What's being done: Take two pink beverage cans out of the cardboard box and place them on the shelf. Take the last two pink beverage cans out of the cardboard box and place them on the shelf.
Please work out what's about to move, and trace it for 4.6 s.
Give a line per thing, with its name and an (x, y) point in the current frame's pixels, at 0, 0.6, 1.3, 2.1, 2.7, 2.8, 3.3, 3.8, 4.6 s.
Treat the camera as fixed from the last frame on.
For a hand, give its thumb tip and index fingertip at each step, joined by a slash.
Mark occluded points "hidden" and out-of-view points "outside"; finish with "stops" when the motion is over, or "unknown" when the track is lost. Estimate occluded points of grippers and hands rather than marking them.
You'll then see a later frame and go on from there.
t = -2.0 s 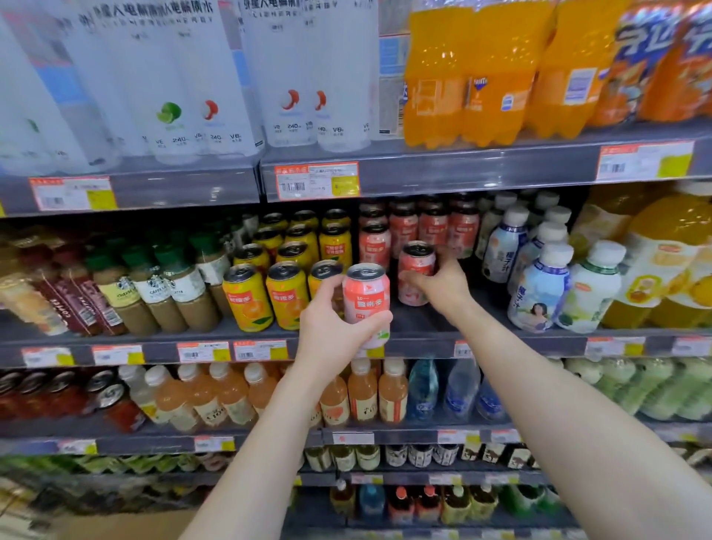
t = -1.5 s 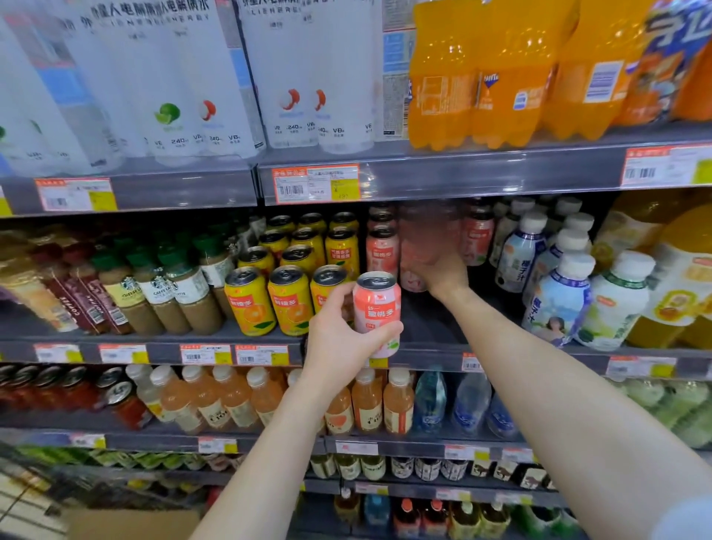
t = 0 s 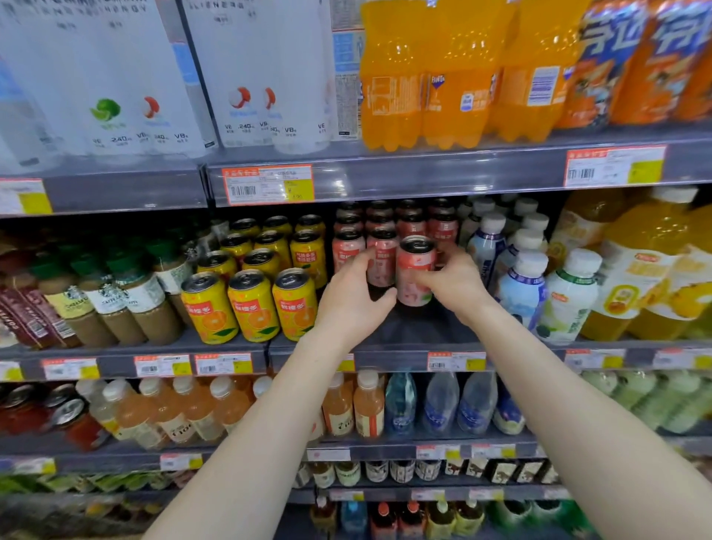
pink beverage can: (415, 271) (416, 258) stops
left hand: (395, 288)/(375, 247) (388, 289)/(374, 263) (377, 303)/(364, 269) outside/(236, 463) outside outside outside outside outside
right hand: (402, 275)/(420, 253) (403, 256)/(419, 242) (413, 289)/(422, 281) (319, 522)/(325, 464) outside outside outside outside outside

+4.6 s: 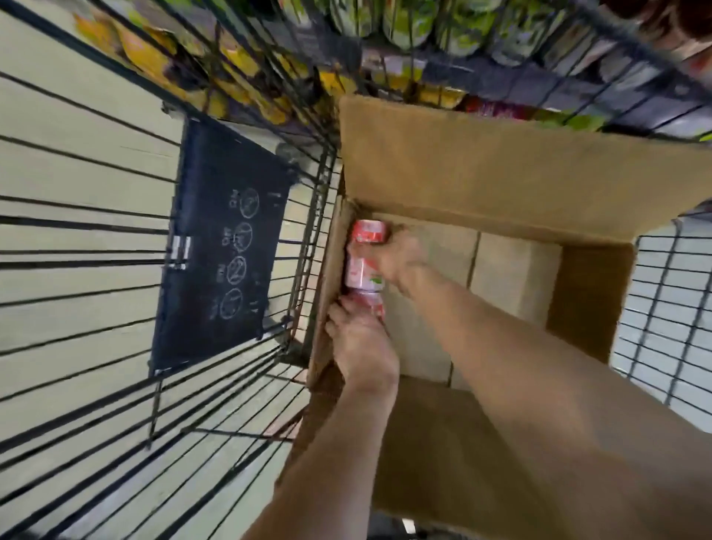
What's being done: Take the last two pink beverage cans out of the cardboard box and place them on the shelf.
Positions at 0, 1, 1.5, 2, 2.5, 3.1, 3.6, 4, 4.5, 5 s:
pink beverage can: (365, 255) outside hidden hidden hidden hidden hidden hidden hidden hidden
pink beverage can: (365, 307) (470, 345) hidden hidden hidden hidden hidden hidden hidden hidden
left hand: (372, 321)/(340, 299) (524, 389)/(464, 329) unknown
right hand: (342, 248)/(370, 247) outside unknown

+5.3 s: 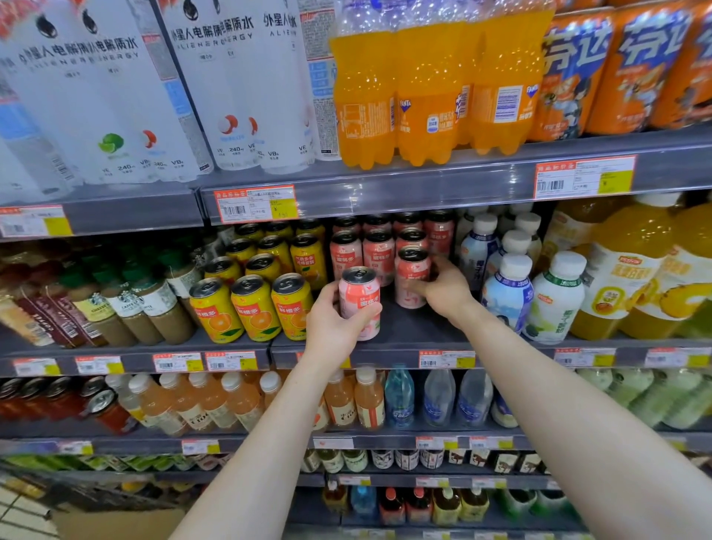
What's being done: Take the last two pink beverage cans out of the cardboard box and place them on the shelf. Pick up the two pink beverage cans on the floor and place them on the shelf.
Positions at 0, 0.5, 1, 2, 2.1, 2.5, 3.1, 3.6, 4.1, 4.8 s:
pink beverage can: (359, 303) (369, 298) (377, 285) stops
left hand: (377, 305)/(350, 283) (386, 301)/(364, 279) (387, 298)/(371, 268) (362, 309)/(345, 289) (364, 311)/(346, 290) (361, 311)/(345, 288) (378, 342)/(370, 303) (432, 455)/(404, 392) outside outside/(639, 508)
right hand: (399, 284)/(416, 261) (394, 262)/(410, 251) (365, 287)/(373, 264) (363, 275)/(372, 257) (364, 276)/(372, 255) (361, 271)/(372, 236) (423, 325)/(430, 302) (520, 477)/(525, 411) outside outside

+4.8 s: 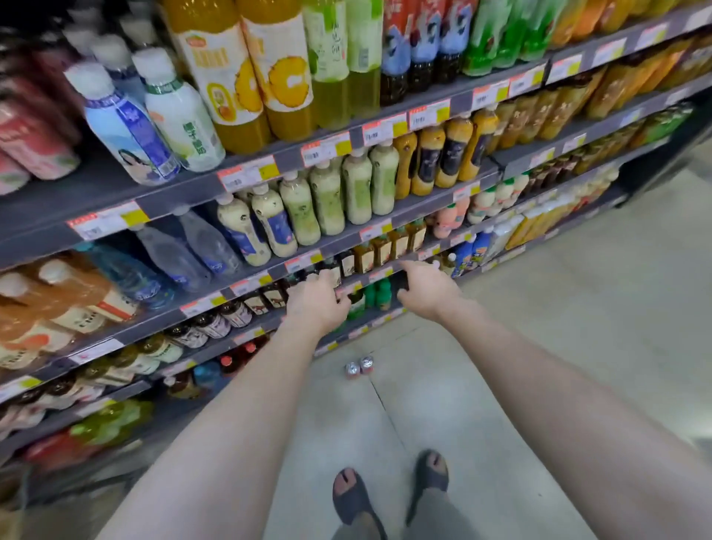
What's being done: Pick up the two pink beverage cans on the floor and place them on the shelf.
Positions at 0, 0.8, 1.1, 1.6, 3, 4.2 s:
pink beverage can: (367, 365) (367, 365) (367, 365) (367, 364) (297, 225) outside
pink beverage can: (352, 370) (352, 370) (352, 370) (352, 371) (204, 243) outside
left hand: (347, 294)/(326, 281) (360, 368)/(344, 357) (354, 385)/(335, 374) (361, 378)/(347, 365) (239, 250)/(178, 217) outside
right hand: (405, 291)/(404, 272) (392, 352)/(392, 337) (380, 375)/(383, 355) (367, 376)/(365, 359) (267, 231)/(266, 153) outside

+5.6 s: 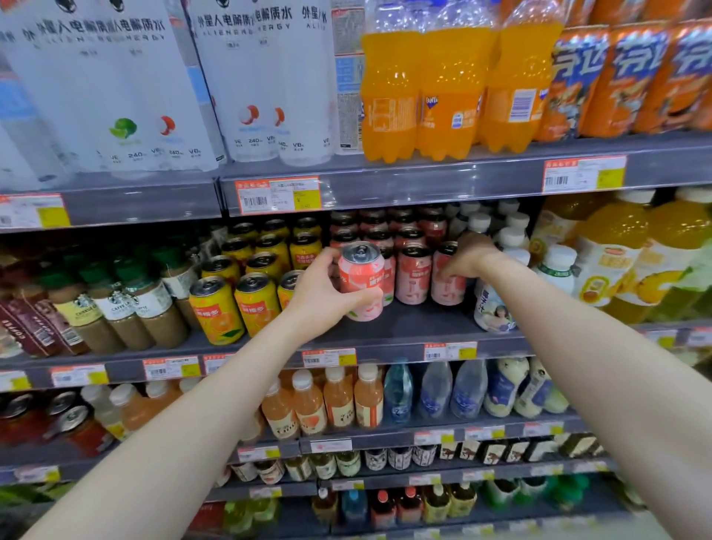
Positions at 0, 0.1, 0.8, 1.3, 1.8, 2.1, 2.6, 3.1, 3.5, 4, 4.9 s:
pink beverage can: (362, 281) (364, 280) (369, 274) (370, 279) (354, 273) (341, 270) (341, 281) stops
left hand: (380, 295)/(355, 256) (383, 295)/(359, 255) (389, 289)/(362, 246) (389, 289)/(363, 253) (366, 286)/(340, 233) (339, 287)/(309, 235) (328, 279)/(301, 235) (322, 256)/(319, 234) (354, 267)/(344, 250) (349, 269)/(345, 243) (384, 266)/(381, 242)
right hand: (431, 280)/(453, 261) (430, 281)/(453, 261) (444, 272)/(459, 259) (404, 243)/(390, 219) (344, 267)/(353, 250) (325, 269)/(343, 257) (325, 279)/(334, 260) (351, 251)/(361, 227) (373, 271)/(388, 259) (406, 267)/(413, 252) (403, 264)/(416, 250)

